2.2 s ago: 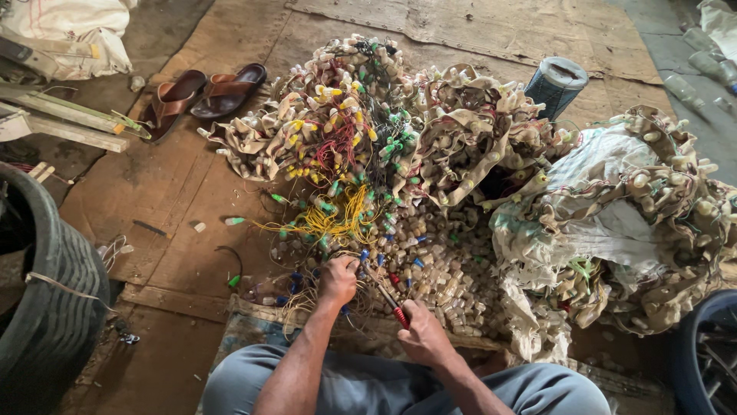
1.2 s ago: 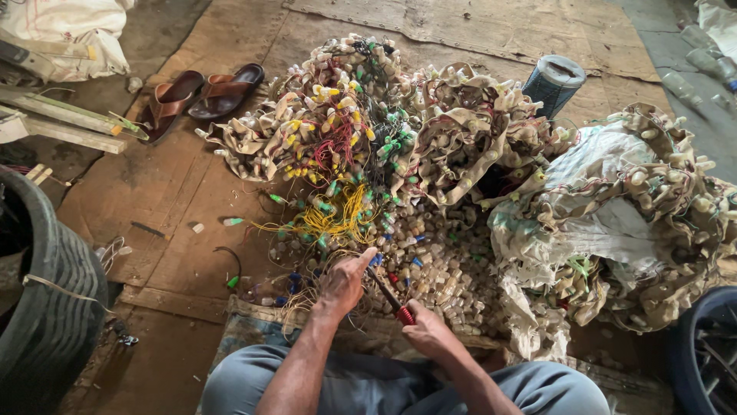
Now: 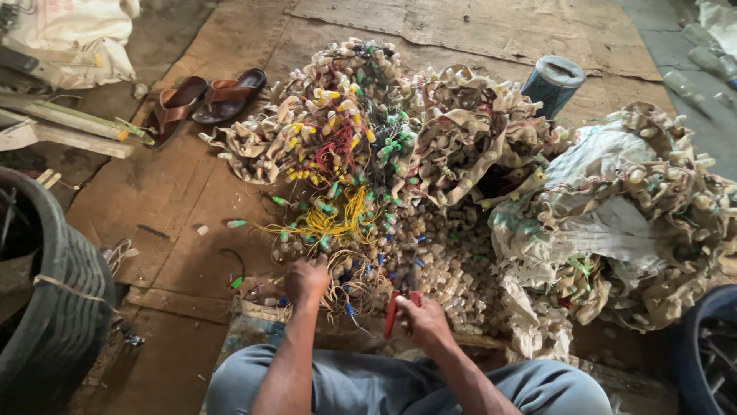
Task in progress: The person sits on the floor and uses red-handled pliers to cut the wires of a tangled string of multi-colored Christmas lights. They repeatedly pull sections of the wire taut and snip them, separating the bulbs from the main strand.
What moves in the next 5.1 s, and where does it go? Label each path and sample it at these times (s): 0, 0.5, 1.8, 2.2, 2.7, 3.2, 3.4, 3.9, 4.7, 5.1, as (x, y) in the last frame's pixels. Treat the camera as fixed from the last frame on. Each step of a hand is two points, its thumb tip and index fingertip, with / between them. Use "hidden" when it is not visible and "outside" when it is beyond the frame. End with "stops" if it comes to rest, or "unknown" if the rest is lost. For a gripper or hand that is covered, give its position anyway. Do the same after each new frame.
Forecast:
red-handled pliers: (407, 296) (398, 295) (413, 304) (385, 308) (389, 308) (388, 304) (387, 304) (397, 293) (376, 311) (380, 315)
left hand: (324, 256)/(312, 264) (328, 260)/(322, 252) (342, 260)/(343, 244) (342, 261)/(343, 260) (344, 271)/(344, 268) (338, 278)/(336, 282) (342, 279)/(342, 281) (337, 275)/(344, 277) (337, 275)/(342, 263) (339, 248)/(339, 241)
right hand: (400, 296)/(399, 305) (393, 306)/(390, 304) (409, 315)/(409, 316) (388, 330)/(383, 319) (401, 327)/(394, 302) (403, 324)/(396, 289) (408, 320)/(395, 289) (393, 304)/(386, 309) (374, 324)/(378, 326) (374, 328)/(381, 332)

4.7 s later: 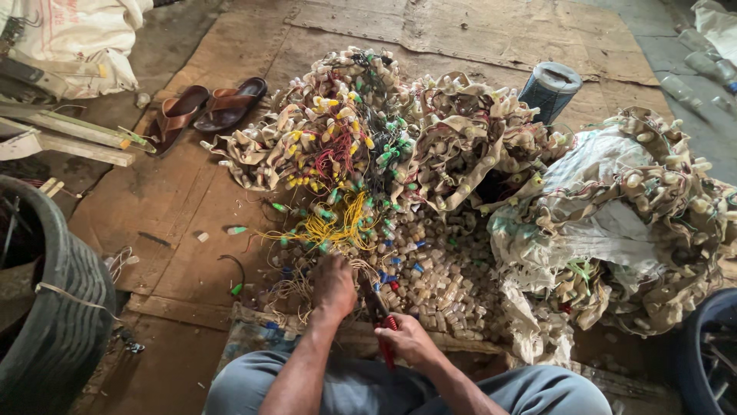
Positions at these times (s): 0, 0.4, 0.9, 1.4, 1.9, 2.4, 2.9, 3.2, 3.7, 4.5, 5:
red-handled pliers: (380, 317) (385, 322) (390, 314) (390, 313) (374, 328) (367, 327) (367, 328) (368, 327) (377, 331) (385, 311) (368, 330)
left hand: (341, 281)/(346, 270) (343, 255)/(343, 248) (344, 272)/(340, 245) (347, 260)/(342, 269) (344, 257)/(347, 256) (348, 259)/(354, 260) (349, 258)/(360, 261) (352, 261)/(360, 262) (338, 254)/(345, 256) (336, 282)/(333, 279) (345, 267)/(346, 256)
right hand: (379, 330)/(382, 333) (378, 334)/(385, 339) (397, 325)/(393, 309) (401, 327)/(392, 307) (377, 334)/(367, 331) (372, 333)/(366, 336) (373, 332)/(368, 337) (372, 327)/(365, 327) (365, 325)/(367, 339) (385, 315)/(385, 322) (368, 338)/(358, 330)

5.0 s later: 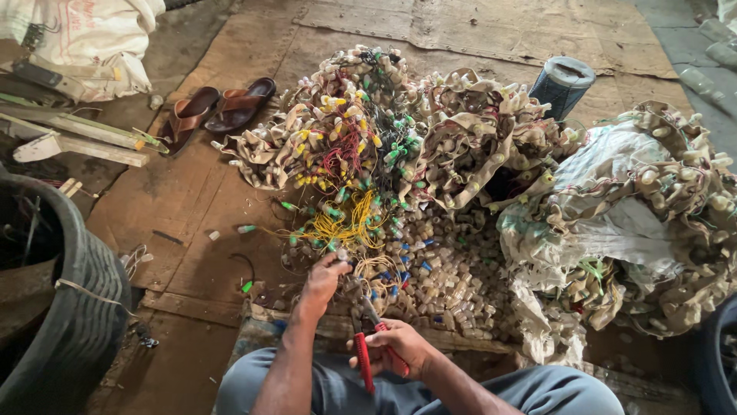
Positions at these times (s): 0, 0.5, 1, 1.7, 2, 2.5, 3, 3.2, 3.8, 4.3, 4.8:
red-handled pliers: (371, 331) (370, 326) (371, 324) (376, 322) (377, 324) (385, 314) (386, 318) (384, 318) (378, 318) stops
light string with blue bulbs and beige wire: (363, 280) (366, 279) (369, 279) (372, 279) (373, 278) (358, 288) (351, 274) (347, 269) (355, 275) (354, 275) (350, 282)
left hand: (348, 267)/(349, 256) (348, 267)/(351, 262) (353, 263)/(359, 260) (358, 265)/(363, 259) (349, 260)/(357, 263) (343, 247)/(340, 241) (334, 253)/(337, 250) (319, 244)/(317, 233) (349, 265)/(349, 253) (335, 246)/(332, 235) (353, 260)/(352, 252)
right hand: (371, 339)/(361, 330) (372, 332)/(358, 330) (376, 326)/(356, 331) (371, 312)/(371, 328) (364, 319)/(368, 330) (379, 310)/(377, 318) (380, 323)/(375, 319) (376, 325)/(371, 319) (376, 336)/(372, 317) (377, 338)/(370, 315) (373, 321)/(366, 325)

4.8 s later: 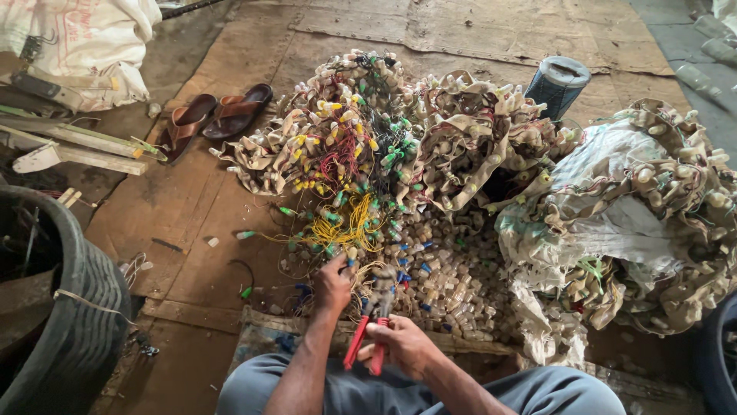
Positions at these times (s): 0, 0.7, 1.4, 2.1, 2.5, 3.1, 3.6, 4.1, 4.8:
red-handled pliers: (373, 322) (389, 308) (397, 310) (396, 319) stops
left hand: (351, 266)/(350, 258) (348, 270)/(340, 254) (350, 275)/(352, 269) (372, 291)/(381, 281) (373, 293)/(382, 279) (373, 292)/(381, 284) (376, 286)/(380, 280) (376, 293)/(380, 288) (379, 288)/(385, 275)
right hand: (371, 326)/(365, 330) (390, 335)/(379, 311) (399, 333)/(395, 325) (393, 291)/(389, 286) (393, 293)/(392, 286) (404, 300)/(395, 294) (416, 284)/(420, 265) (397, 290)/(393, 281) (393, 292)/(389, 283)

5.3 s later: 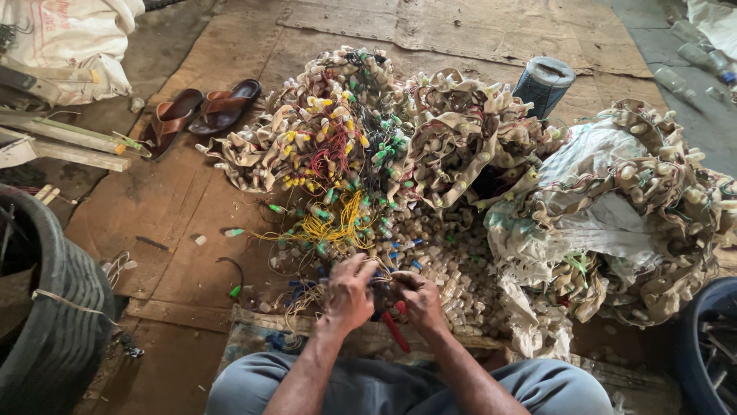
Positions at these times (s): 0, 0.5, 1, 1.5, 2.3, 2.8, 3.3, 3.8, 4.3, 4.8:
red-handled pliers: (391, 312) (392, 313) (393, 304) (391, 325) (381, 307) (379, 311) (384, 312) (386, 311) (386, 309) (395, 297)
left hand: (366, 290)/(371, 266) (367, 267)/(368, 269) (358, 260)/(357, 257) (347, 252)/(350, 252) (345, 254)/(347, 252) (348, 255)/(351, 253) (354, 259)/(354, 256) (354, 262)/(354, 260) (352, 260)/(353, 258) (346, 258)/(353, 258)
right hand: (394, 282)/(390, 274) (401, 315)/(403, 300) (394, 303)/(395, 316) (396, 354)/(391, 337) (390, 343)/(377, 315) (386, 344)/(376, 326) (395, 346)/(381, 326) (398, 342)/(384, 327) (379, 320)/(382, 326) (389, 307)/(387, 316)

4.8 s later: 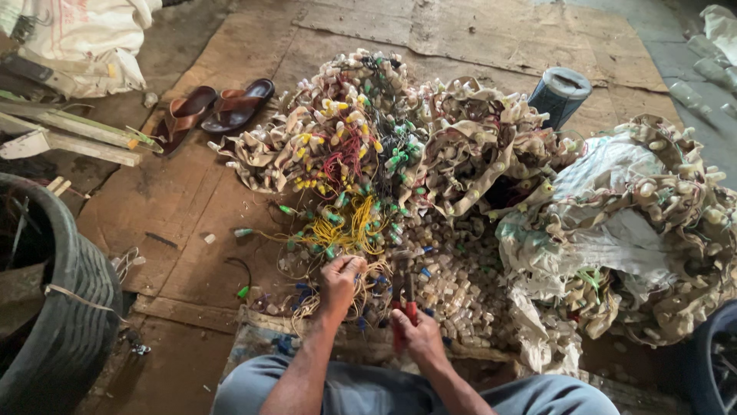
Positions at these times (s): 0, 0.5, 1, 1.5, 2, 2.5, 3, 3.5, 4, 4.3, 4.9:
red-handled pliers: (403, 302) (416, 298) (412, 311) (414, 320) stops
left hand: (355, 260)/(362, 261) (371, 280)/(379, 277) (378, 282)/(376, 279) (361, 296)/(361, 285) (401, 299)/(397, 288) (397, 293)/(396, 282) (393, 289)/(391, 286) (392, 289)/(392, 279) (382, 281)/(377, 266) (393, 284)/(391, 282) (380, 276)/(380, 271)
right hand: (396, 312)/(394, 321) (410, 310)/(409, 313) (404, 325)/(403, 326) (402, 313)/(413, 291) (410, 283)/(407, 295) (410, 275)/(405, 286) (410, 287)/(402, 280) (407, 281)/(405, 276) (414, 278)/(410, 275) (407, 278)/(401, 272) (426, 321)/(426, 326)

